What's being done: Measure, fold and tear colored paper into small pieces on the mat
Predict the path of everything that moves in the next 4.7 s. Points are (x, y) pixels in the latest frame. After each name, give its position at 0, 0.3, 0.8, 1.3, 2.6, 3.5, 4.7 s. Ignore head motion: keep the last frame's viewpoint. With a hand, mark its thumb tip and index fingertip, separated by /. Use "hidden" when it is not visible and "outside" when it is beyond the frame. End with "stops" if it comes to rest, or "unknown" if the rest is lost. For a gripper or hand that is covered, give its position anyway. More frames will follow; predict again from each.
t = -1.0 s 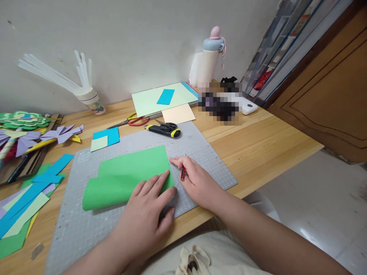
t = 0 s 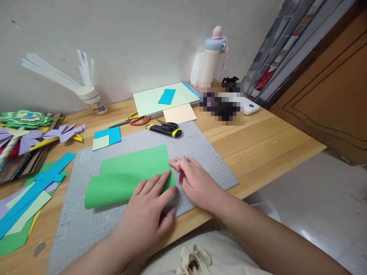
large green paper sheet: (132, 176) (132, 176) (133, 176) (132, 176) (129, 176) (135, 184) (133, 185)
left hand: (167, 207)/(177, 192) (167, 207)/(177, 193) (167, 207)/(177, 193) (167, 207)/(176, 194) (171, 207)/(177, 193) (100, 227)/(99, 238) (163, 230)/(152, 199)
right hand: (184, 176)/(177, 177) (184, 176)/(175, 176) (186, 175)/(180, 174) (186, 175)/(180, 174) (179, 177)/(170, 174) (182, 179)/(172, 180) (177, 182)/(171, 181)

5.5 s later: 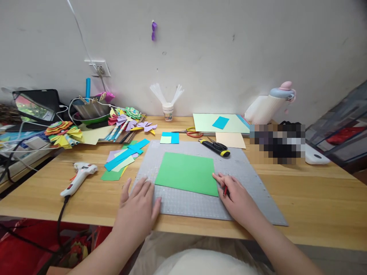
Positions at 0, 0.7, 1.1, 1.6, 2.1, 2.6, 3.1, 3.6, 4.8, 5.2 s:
short red pencil: (225, 190) (216, 197) (185, 201) (199, 203) (232, 212) (231, 217) (225, 215) (226, 217) (251, 171) (239, 162)
left hand: (159, 197)/(157, 188) (177, 180)/(185, 173) (173, 182)/(185, 171) (173, 182)/(184, 170) (174, 181)/(184, 170) (177, 183)/(191, 188) (167, 189)/(181, 189) (146, 183)/(161, 186) (172, 187)/(176, 170) (181, 182)/(181, 167)
right hand: (221, 188)/(217, 186) (209, 190)/(204, 190) (184, 199)/(178, 198) (199, 202)/(191, 203) (233, 209)/(226, 214) (227, 210)/(226, 216) (219, 211)/(219, 213) (219, 212)/(217, 213) (253, 169)/(250, 167) (246, 163)/(239, 156)

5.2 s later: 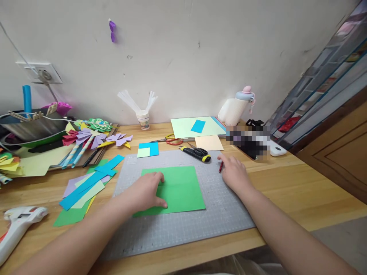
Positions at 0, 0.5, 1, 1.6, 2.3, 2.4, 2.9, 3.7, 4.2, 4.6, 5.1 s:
large green paper sheet: (170, 189) (159, 151) (167, 206) (182, 213) (180, 194) stops
left hand: (165, 206)/(163, 185) (141, 165)/(139, 159) (168, 214)/(162, 202) (133, 236)/(159, 222) (152, 209)/(145, 214) (152, 209)/(151, 202) (164, 227)/(181, 216) (167, 225)/(180, 214) (168, 225)/(180, 213) (198, 231)/(198, 214) (169, 238)/(165, 223)
right hand: (227, 167)/(219, 160) (228, 166)/(227, 159) (203, 231)/(180, 215) (220, 230)/(197, 215) (210, 201)/(220, 212) (210, 201)/(220, 211) (207, 209)/(204, 196) (201, 241)/(196, 218) (225, 233)/(220, 215) (215, 233)/(210, 215) (217, 235)/(211, 216)

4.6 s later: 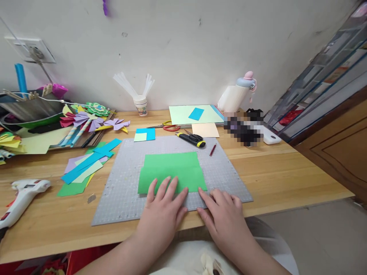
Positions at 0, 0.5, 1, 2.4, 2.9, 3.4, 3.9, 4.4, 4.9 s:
large green paper sheet: (172, 173) (173, 172) (172, 173) (172, 173) (173, 172) (171, 179) (173, 168) (170, 188) (169, 186)
left hand: (186, 204)/(187, 190) (159, 207)/(156, 197) (136, 207)/(138, 201) (154, 188)/(151, 177) (150, 188)/(148, 184) (136, 188)/(135, 183) (112, 180)/(140, 159) (147, 163)/(152, 161) (149, 165)/(150, 155)
right hand: (201, 206)/(198, 192) (202, 207)/(199, 193) (213, 200)/(204, 193) (210, 199)/(208, 190) (210, 198)/(213, 187) (202, 192)/(201, 174) (211, 174)/(208, 167) (195, 168)/(190, 161) (193, 166)/(189, 167)

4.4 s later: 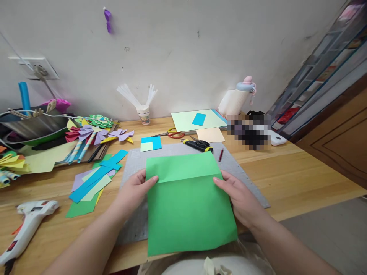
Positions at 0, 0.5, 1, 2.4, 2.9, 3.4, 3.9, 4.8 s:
large green paper sheet: (188, 200) (185, 198) (185, 198) (184, 200) (182, 201) (180, 201) (184, 200) (183, 200)
left hand: (163, 176)/(164, 172) (164, 178)/(162, 165) (163, 177)/(153, 156) (155, 177)/(159, 172) (178, 202)/(178, 181) (178, 204)/(178, 181) (207, 202)/(199, 178) (161, 197)/(155, 182)
right hand: (213, 178)/(204, 171) (208, 175)/(203, 175) (209, 176)/(202, 175) (206, 177)/(204, 179) (191, 181)/(181, 171) (182, 193)/(182, 174) (203, 189)/(199, 172) (206, 189)/(201, 172)

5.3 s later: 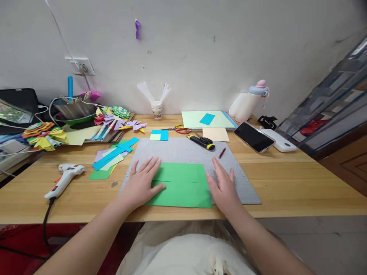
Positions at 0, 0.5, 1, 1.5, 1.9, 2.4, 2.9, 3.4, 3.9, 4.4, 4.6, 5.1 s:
large green paper sheet: (178, 183) (178, 183) (187, 182) (187, 183) (186, 185) (187, 186) (187, 175) stops
left hand: (164, 182)/(161, 161) (166, 176)/(167, 181) (154, 162)/(155, 168) (173, 161)/(177, 158) (172, 160)/(178, 155) (172, 160)/(179, 155) (172, 159)/(175, 152) (175, 160)/(178, 151) (174, 160)/(178, 152) (174, 160)/(178, 151) (173, 160)/(176, 151) (171, 173)/(175, 162)
right hand: (208, 175)/(211, 159) (229, 195)/(224, 184) (218, 169)/(219, 159) (208, 156)/(207, 151) (211, 159)/(208, 154) (212, 162)/(209, 156) (210, 154)/(211, 149) (212, 159)/(210, 152) (214, 161)/(212, 157) (213, 167)/(212, 160) (213, 168)/(215, 163) (214, 183)/(213, 177)

